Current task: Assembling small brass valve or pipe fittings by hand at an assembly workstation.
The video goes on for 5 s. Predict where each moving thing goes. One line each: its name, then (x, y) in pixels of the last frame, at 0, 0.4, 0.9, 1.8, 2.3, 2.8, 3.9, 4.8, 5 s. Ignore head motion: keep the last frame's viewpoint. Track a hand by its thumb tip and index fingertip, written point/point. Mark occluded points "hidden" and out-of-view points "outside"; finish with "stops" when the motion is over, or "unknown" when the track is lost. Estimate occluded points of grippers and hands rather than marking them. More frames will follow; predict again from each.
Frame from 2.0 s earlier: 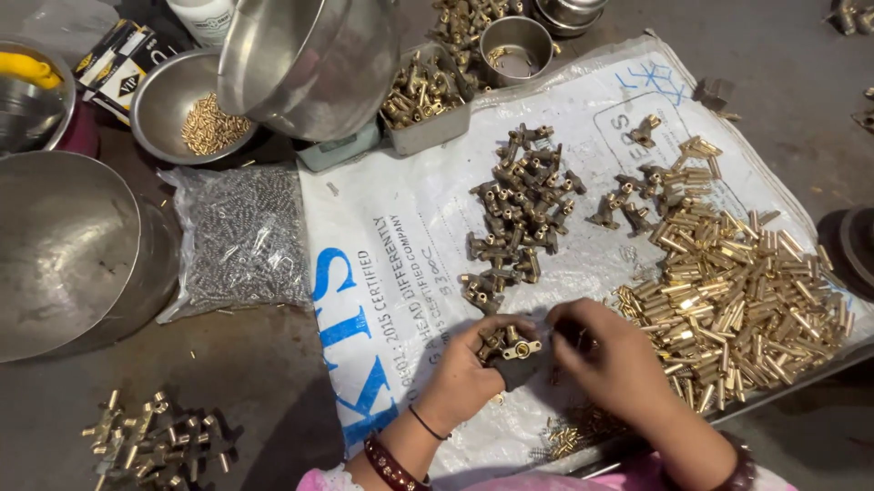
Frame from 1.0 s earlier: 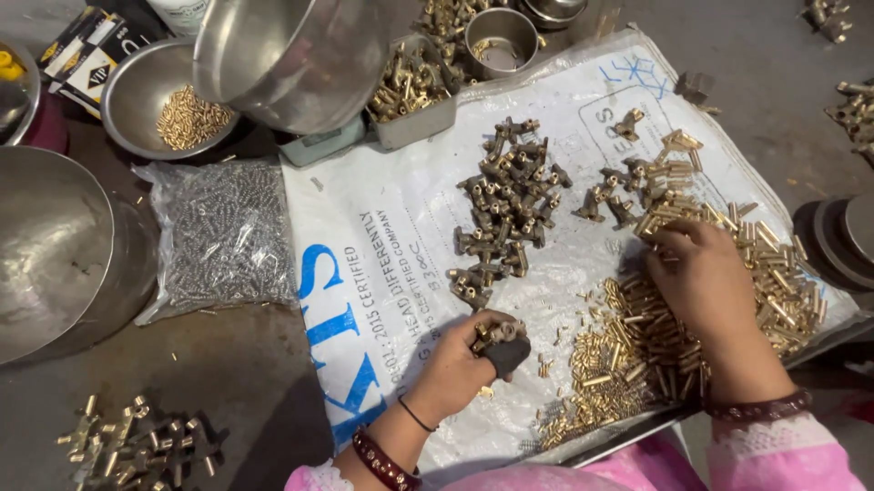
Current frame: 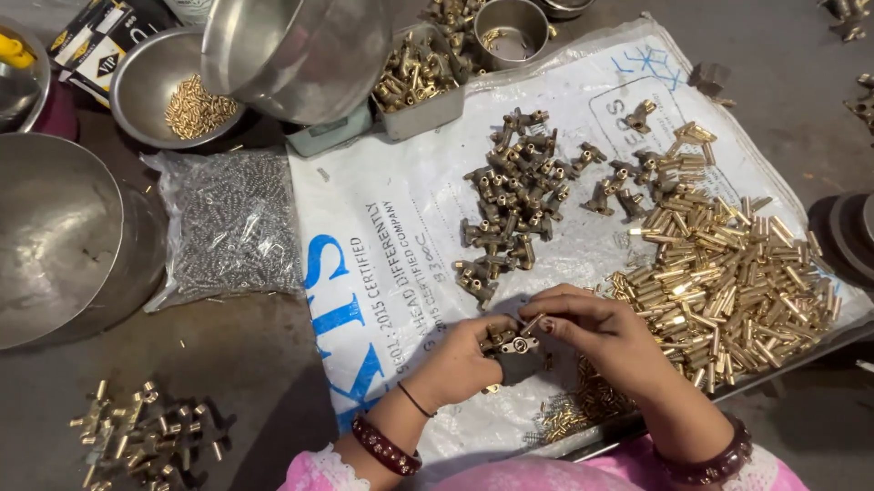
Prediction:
bunch of assembled brass valves: (507, 349) (505, 348) (489, 367) (480, 356) (483, 356) (323, 342) (225, 360) stops
brass valve body: hidden hidden hidden hidden hidden hidden (498, 329) (515, 348) (502, 346)
left hand: (529, 364)/(533, 341) (518, 366)/(527, 343) (515, 337)/(528, 345) (489, 304)/(502, 321) (496, 313)/(509, 321) (331, 357)/(337, 327) (498, 349)/(524, 311) (523, 371)/(543, 352) (508, 370)/(526, 353)
right hand: (548, 326)/(528, 313) (540, 341)/(523, 325) (595, 317)/(588, 305) (515, 344)/(514, 328) (517, 338)/(525, 326) (561, 344)/(564, 334) (630, 309)/(625, 290) (599, 368)/(605, 350) (615, 357)/(616, 338)

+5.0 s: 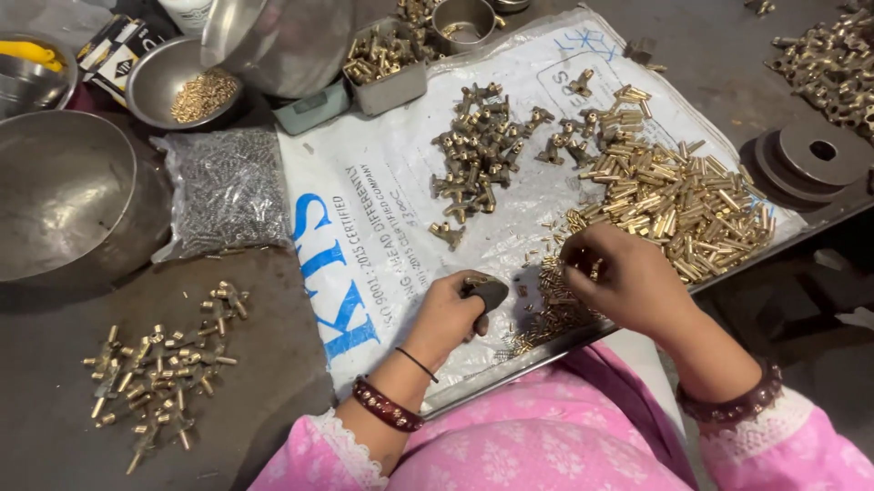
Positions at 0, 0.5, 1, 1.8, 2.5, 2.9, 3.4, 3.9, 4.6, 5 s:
brass valve body: (474, 284) (494, 293) (488, 296) (475, 289) (500, 305) (491, 302) (474, 283) (479, 287) (461, 293) (493, 264)
left hand: (481, 304)/(496, 289) (493, 318)/(512, 294) (491, 320)/(506, 300) (483, 312)/(497, 296) (501, 325)/(507, 299) (500, 321)/(504, 289) (488, 301)/(499, 278) (492, 305)/(499, 284) (467, 317)/(485, 294) (501, 287)/(514, 265)
right hand: (569, 273)/(568, 257) (530, 291)/(525, 286) (538, 294)/(535, 280) (517, 293)/(516, 276) (521, 309)/(518, 291) (513, 307)/(506, 295) (590, 223)/(589, 208) (585, 220)/(592, 205) (565, 253)/(562, 244) (543, 276)/(526, 261)

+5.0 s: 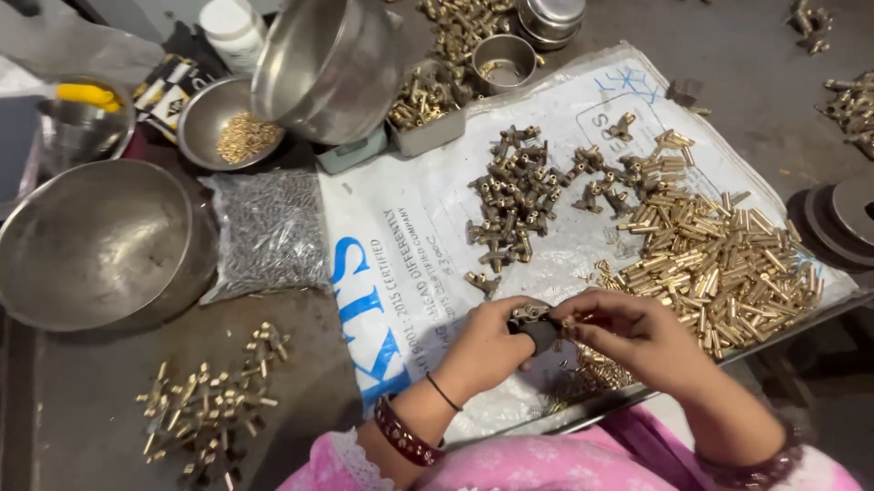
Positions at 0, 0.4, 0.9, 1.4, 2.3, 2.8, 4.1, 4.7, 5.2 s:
brass valve body: (529, 315) (527, 323) (535, 360) (500, 331) (509, 334) (520, 323) hidden hidden hidden
brass valve body: hidden hidden hidden hidden hidden hidden (536, 263) (506, 327) (505, 324)
left hand: (536, 341)/(550, 316) (532, 340)/(543, 322) (543, 356)/(552, 351) (501, 300)/(515, 336) (511, 306)/(528, 335) (516, 295)/(526, 318) (511, 317)/(520, 299) (507, 341)/(511, 307) (516, 336)/(515, 302)
right hand: (580, 333)/(563, 315) (573, 305)/(565, 294) (559, 339)/(553, 322) (566, 323)/(560, 307) (567, 321)/(565, 307) (539, 307)/(536, 293) (540, 273)/(549, 252) (538, 313)/(531, 300) (537, 307)/(531, 297)

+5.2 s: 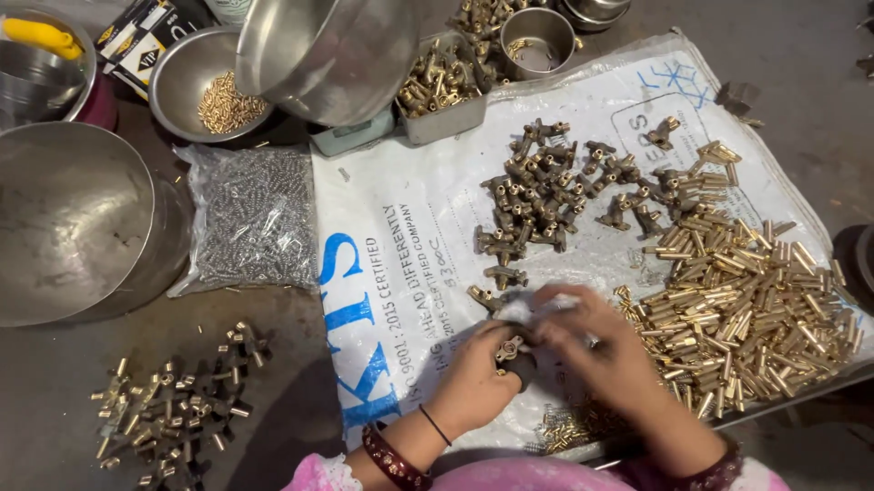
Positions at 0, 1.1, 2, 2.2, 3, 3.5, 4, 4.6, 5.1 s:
brass valve body: (509, 349) (526, 358) (504, 362) (502, 362) (490, 387) (486, 392) hidden hidden hidden
brass valve body: (505, 276) (505, 276) (505, 276) (505, 276) (509, 271) (494, 342) (504, 353) (515, 380) (521, 366)
left hand: (520, 365)/(522, 326) (535, 386)/(532, 377) (515, 324)/(530, 368) (501, 318)/(516, 352) (518, 361)/(531, 370) (522, 350)/(527, 353) (511, 377)/(527, 361) (528, 399)/(541, 376) (535, 387)/(546, 373)
right hand: (548, 337)/(541, 325) (545, 350)/(545, 339) (572, 340)/(566, 322) (535, 365)/(533, 350) (528, 287)/(523, 265) (579, 420)/(564, 396) (558, 404)/(546, 382) (553, 383)/(556, 374) (645, 281)/(649, 267)

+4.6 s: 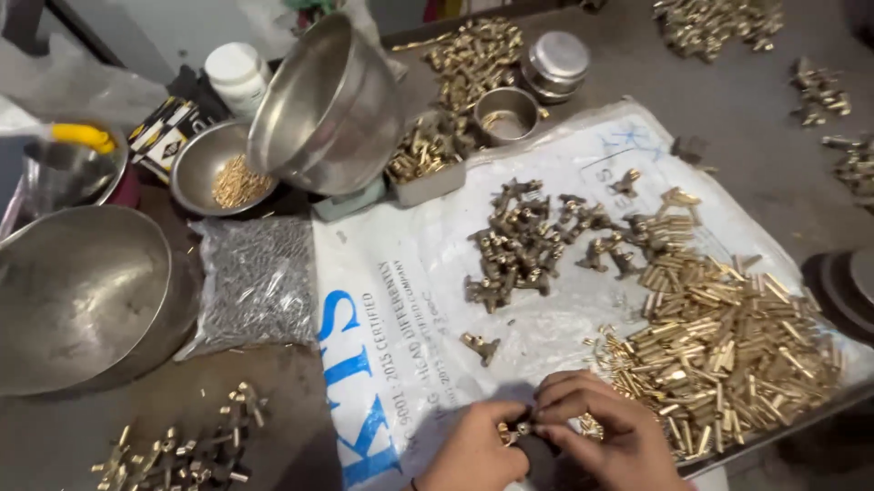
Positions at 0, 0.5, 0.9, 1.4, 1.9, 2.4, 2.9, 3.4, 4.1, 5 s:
brass valve body: hidden hidden hidden (489, 449) (486, 445) (479, 439) (474, 437) (477, 441) (481, 433) (488, 452)
brass valve body: (513, 431) (518, 415) (506, 403) (503, 402) (506, 421) (498, 413) (489, 403) (496, 412) hidden hidden
brass valve body: (624, 263) (624, 263) (624, 263) (624, 263) (624, 263) (624, 263) (624, 263) (624, 263) (610, 277) (501, 399)
left hand: (528, 450)/(539, 426) (534, 437)/(544, 422) (519, 423)/(531, 416) (514, 422)/(522, 412) (518, 411)/(527, 423) (495, 387)/(515, 402) (483, 362)/(503, 384) (496, 380)/(517, 396) (503, 399)/(517, 409) (512, 415)/(517, 396)
right hand: (549, 430)/(551, 421) (627, 323)/(630, 310) (639, 302)/(655, 291) (535, 390)/(523, 381) (531, 407)/(523, 389) (564, 431)/(552, 408) (522, 402)/(513, 386) (527, 402)/(529, 390) (609, 297)/(610, 273) (586, 406)/(600, 382)

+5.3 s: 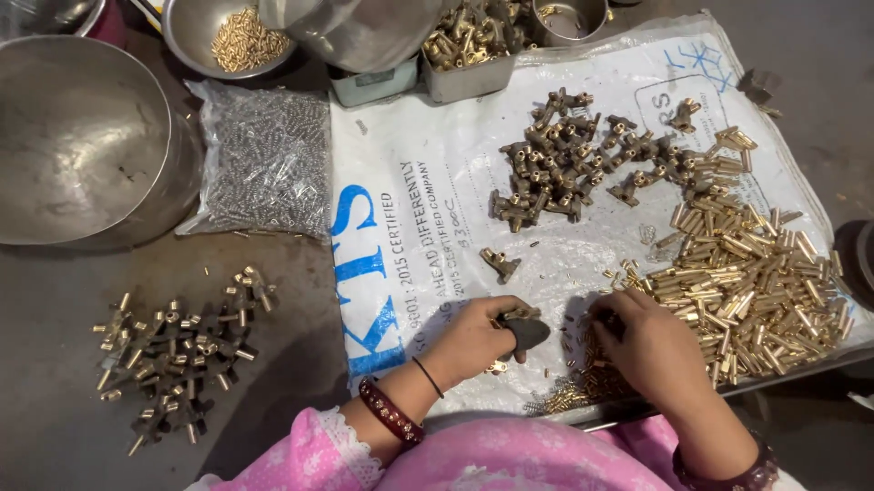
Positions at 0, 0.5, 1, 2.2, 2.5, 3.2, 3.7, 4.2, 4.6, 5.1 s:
brass valve body: (513, 318) (525, 331) (522, 328) (523, 330) (514, 344) (507, 322) (503, 335) hidden hidden hidden
brass valve body: (500, 265) (500, 265) (500, 265) (500, 265) (500, 265) (500, 265) (500, 265) (512, 261) (523, 308) (517, 318)
left hand: (528, 334)/(545, 324) (540, 351)/(549, 331) (534, 351)/(554, 333) (522, 351)/(536, 341) (533, 327)/(542, 342) (501, 292)/(525, 303) (510, 301)/(525, 305) (526, 338)/(529, 341) (522, 338)/(542, 299) (532, 342)/(543, 311)
right hand: (598, 330)/(604, 311) (579, 328)/(575, 310) (606, 279)/(606, 263) (550, 326)/(549, 309) (581, 306)/(579, 285) (542, 325)/(539, 312) (529, 331)/(534, 318) (526, 280)/(517, 250) (568, 310)/(561, 291) (640, 335)/(639, 310)

